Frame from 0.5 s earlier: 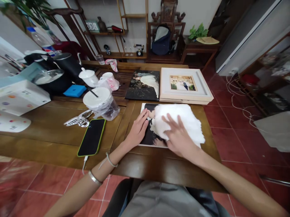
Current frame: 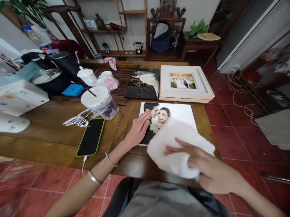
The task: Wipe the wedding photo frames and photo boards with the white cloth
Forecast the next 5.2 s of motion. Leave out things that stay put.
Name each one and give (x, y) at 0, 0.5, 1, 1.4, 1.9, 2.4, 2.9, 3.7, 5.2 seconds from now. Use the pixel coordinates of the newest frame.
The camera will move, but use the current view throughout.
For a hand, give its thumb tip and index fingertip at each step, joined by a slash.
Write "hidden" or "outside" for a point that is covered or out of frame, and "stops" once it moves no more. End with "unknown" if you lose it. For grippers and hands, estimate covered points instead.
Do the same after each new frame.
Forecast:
white cloth: (179, 148) (162, 108) (193, 121) (196, 111) (194, 134) (191, 111) (191, 126) (188, 119) (179, 124)
left hand: (149, 121)/(154, 113) (151, 124)/(155, 119) (151, 124)/(155, 115) stops
right hand: (198, 167)/(187, 171) (161, 118)/(154, 119) (198, 123)/(195, 126) (196, 124)/(195, 132) (192, 155)/(188, 158) (193, 125)/(186, 125) (184, 141)/(181, 141) (184, 127)/(181, 129) (170, 139)/(165, 136)

